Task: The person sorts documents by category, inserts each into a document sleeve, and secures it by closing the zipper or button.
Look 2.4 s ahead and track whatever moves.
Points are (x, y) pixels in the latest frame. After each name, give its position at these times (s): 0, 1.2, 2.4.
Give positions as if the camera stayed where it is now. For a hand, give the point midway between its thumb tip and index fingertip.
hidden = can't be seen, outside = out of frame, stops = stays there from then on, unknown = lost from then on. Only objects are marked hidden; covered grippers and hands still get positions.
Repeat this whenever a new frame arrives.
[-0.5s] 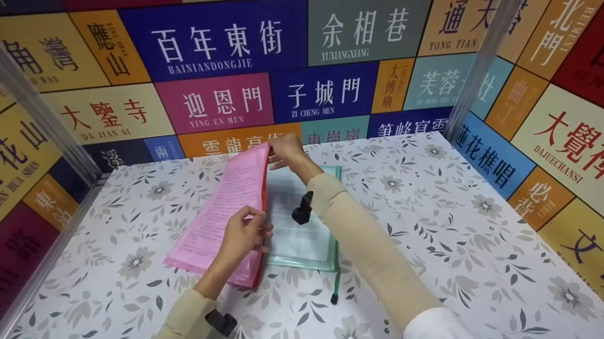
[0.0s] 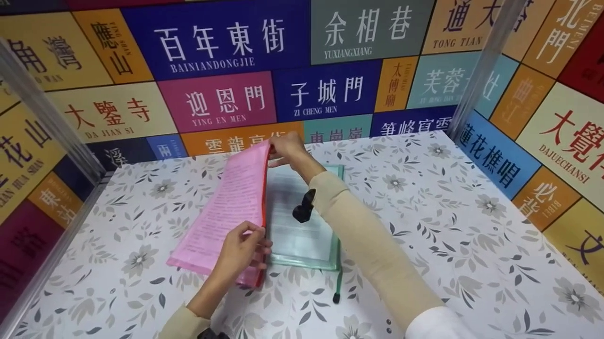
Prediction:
pink zippered document sleeve: (227, 213) (239, 206) hidden
left hand: (269, 227) (277, 270) unknown
right hand: (274, 141) (284, 133) unknown

